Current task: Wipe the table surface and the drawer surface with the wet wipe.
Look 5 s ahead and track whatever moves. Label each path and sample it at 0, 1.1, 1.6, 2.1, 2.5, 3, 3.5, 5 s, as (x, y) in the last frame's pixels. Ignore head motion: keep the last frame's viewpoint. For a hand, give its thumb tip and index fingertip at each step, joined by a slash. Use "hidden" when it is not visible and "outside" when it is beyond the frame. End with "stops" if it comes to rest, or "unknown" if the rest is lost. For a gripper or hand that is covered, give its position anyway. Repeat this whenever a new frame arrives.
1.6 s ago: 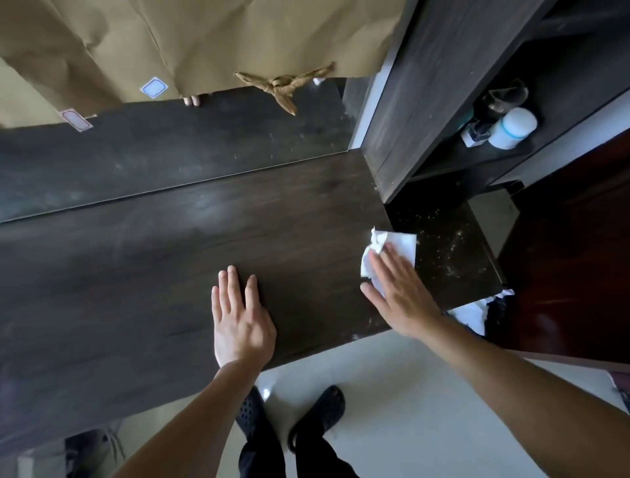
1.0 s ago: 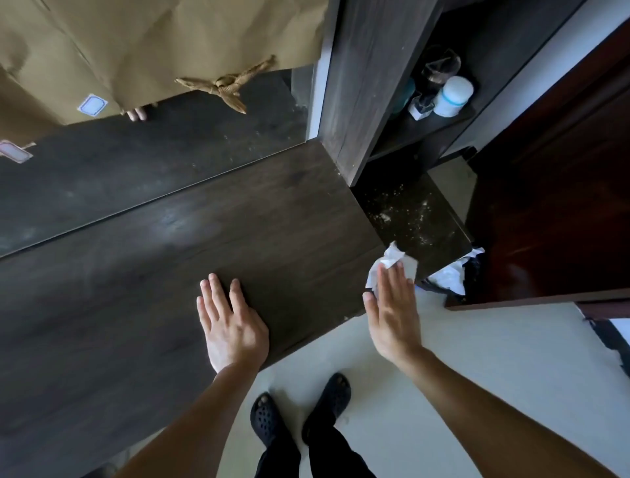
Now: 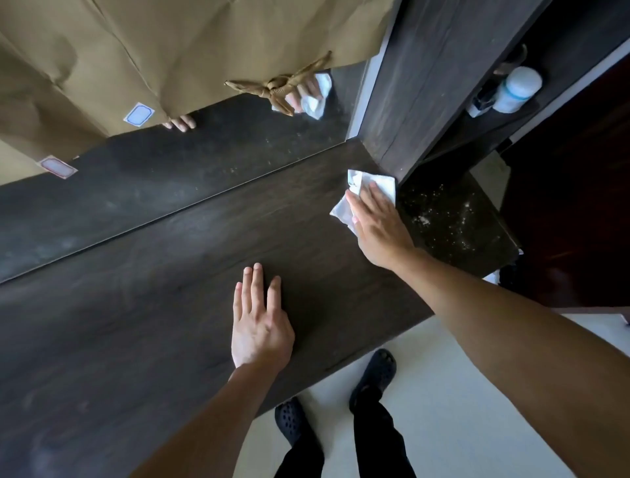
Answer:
white wet wipe: (363, 195) (350, 228) (383, 306) (502, 288) (483, 233) (485, 255) (470, 253) (443, 195)
left hand: (273, 308)/(270, 282) (263, 296)/(253, 271) (304, 372)/(298, 330) (389, 331)/(385, 308) (417, 251)/(396, 236) (423, 247)/(397, 234) (421, 248)/(396, 234) (418, 249)/(395, 234)
right hand: (361, 221)/(353, 196) (361, 247)/(344, 227) (400, 328)/(375, 314) (519, 296)/(500, 276) (488, 243)/(480, 225) (494, 259)/(483, 238) (477, 254)/(460, 243) (456, 207)/(436, 187)

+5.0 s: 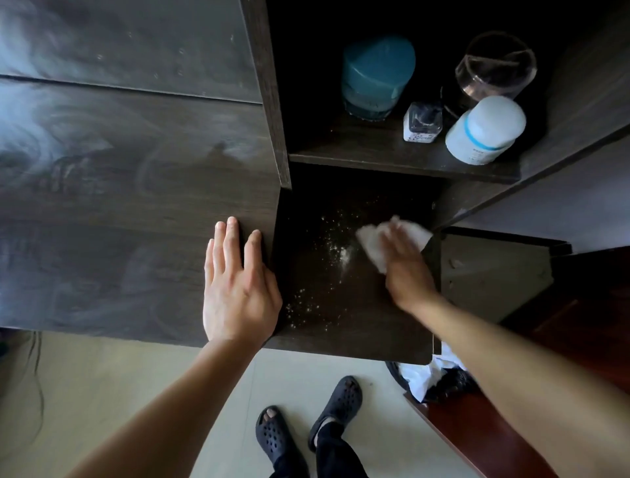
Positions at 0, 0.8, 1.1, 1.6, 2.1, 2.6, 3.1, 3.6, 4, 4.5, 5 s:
white wet wipe: (390, 241) (335, 218) (330, 206) (349, 254) (327, 275) (331, 293) (314, 325) (318, 273) (303, 337) (309, 342) (281, 342)
left hand: (257, 266)/(250, 235) (256, 264)/(248, 235) (255, 265)/(248, 235) (256, 266)/(248, 235) (255, 266)/(249, 235) (256, 267)/(250, 237) (246, 273)/(248, 242) (199, 301)/(203, 261) stops
right hand: (397, 265)/(386, 229) (346, 240)/(322, 216) (323, 233)/(316, 208) (367, 281)/(340, 253) (342, 304)/(313, 277) (348, 316)/(318, 294) (316, 361)/(301, 325) (315, 310)/(304, 268) (327, 341)/(308, 329) (328, 358)/(314, 342) (294, 357)/(278, 346)

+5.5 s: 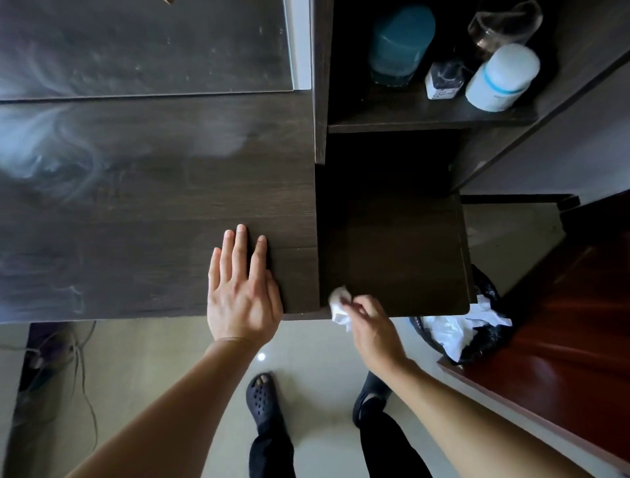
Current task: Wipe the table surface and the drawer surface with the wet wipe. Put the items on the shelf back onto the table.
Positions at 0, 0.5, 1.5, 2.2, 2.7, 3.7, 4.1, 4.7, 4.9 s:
white wet wipe: (341, 306) (312, 315) (443, 269) (347, 183) (325, 328) (475, 344) (462, 333) hidden hidden
left hand: (264, 273)/(255, 240) (201, 278)/(210, 246) (316, 252)/(316, 228) (317, 254)/(316, 226) (316, 253)/(315, 229) (452, 267)/(448, 248) (446, 269)/(445, 248) (427, 285)/(423, 277) (407, 271)/(406, 258)
right hand: (360, 329)/(343, 304) (308, 326)/(324, 306) (446, 291)/(449, 272) (356, 202)/(351, 177) (349, 341)/(325, 325) (481, 347)/(476, 345) (466, 332)/(464, 325) (492, 324)/(495, 316) (486, 316)/(487, 300)

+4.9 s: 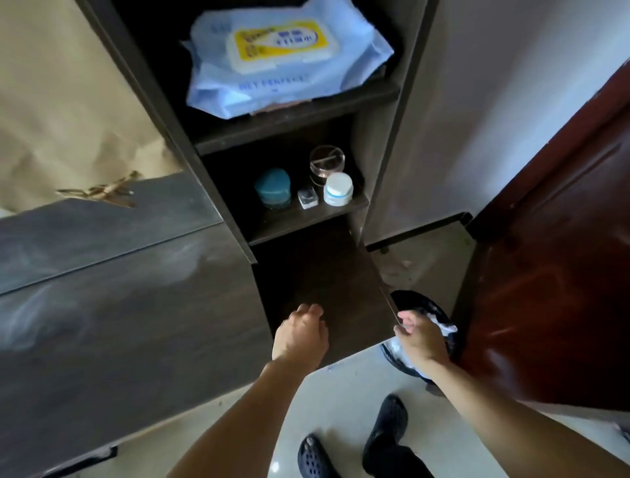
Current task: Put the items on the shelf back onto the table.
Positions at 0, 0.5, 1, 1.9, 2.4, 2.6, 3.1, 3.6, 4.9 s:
white jar with blue ring: (338, 189) (338, 189) (332, 190) (216, 311) outside outside outside outside outside
small square glass bottle: (307, 198) (307, 198) (255, 245) (113, 371) outside outside outside outside outside
left hand: (322, 317)/(322, 308) (300, 243)/(300, 229) (305, 207)/(309, 182) (107, 377)/(103, 368) outside outside outside outside (107, 382)/(131, 358)
right hand: (397, 328)/(397, 316) (345, 220)/(343, 191) (333, 206)/(328, 177) (204, 333)/(198, 293) outside outside outside outside (227, 387)/(241, 363)

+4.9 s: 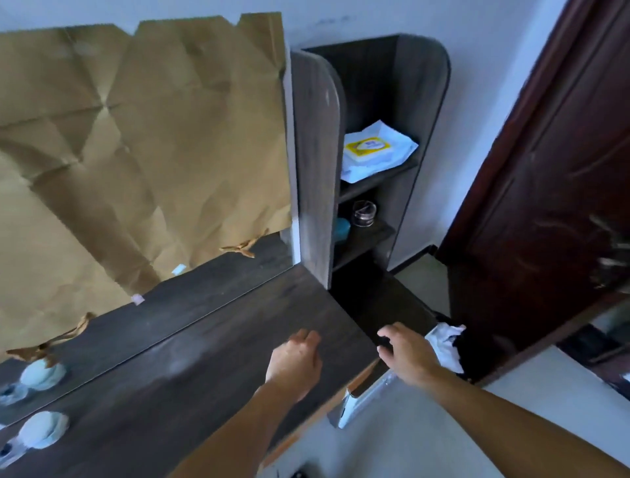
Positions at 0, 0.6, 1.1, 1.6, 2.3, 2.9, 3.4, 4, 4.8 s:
teal jar: (341, 230) (341, 230) (341, 230) (342, 228) (358, 293) outside outside (86, 413) (83, 410)
clear round jar: (363, 213) (363, 213) (361, 216) (380, 228) (385, 266) (283, 379) (177, 384) (136, 382) (137, 380)
left hand: (316, 347)/(318, 335) (362, 266)/(364, 261) (358, 255)/(355, 250) (354, 234)/(335, 221) (369, 296)/(348, 282) outside/(203, 474) outside (91, 416)/(78, 395) (129, 374)/(134, 362)
right hand: (378, 344)/(377, 332) (391, 253)/(392, 239) (360, 223)/(360, 207) (378, 237)/(374, 221) (390, 278)/(376, 254) (290, 404)/(267, 368) (177, 405)/(163, 375) (132, 400)/(123, 367) (200, 378)/(203, 365)

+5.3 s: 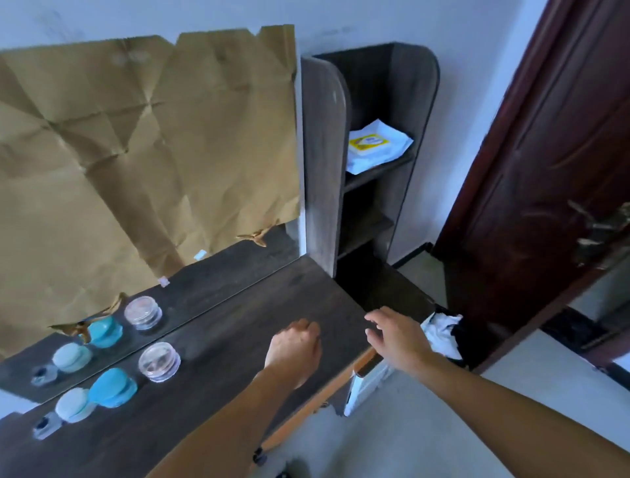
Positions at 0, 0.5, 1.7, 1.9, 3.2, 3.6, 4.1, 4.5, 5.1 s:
blue wet wipe pack with yellow lid: (375, 147) (375, 147) (381, 135) (394, 142) (129, 457) outside outside outside outside
left hand: (319, 335)/(316, 332) (382, 221)/(381, 217) (385, 147)/(367, 133) (412, 155)/(385, 150) outside outside outside (58, 441)/(59, 446) (302, 326)/(297, 326)
right hand: (367, 328)/(366, 316) (419, 236)/(418, 227) (408, 125)/(399, 112) (419, 128)/(410, 117) (147, 397)/(130, 410) (74, 436)/(52, 454) (33, 442)/(4, 453) (99, 390)/(86, 384) (342, 304)/(333, 293)

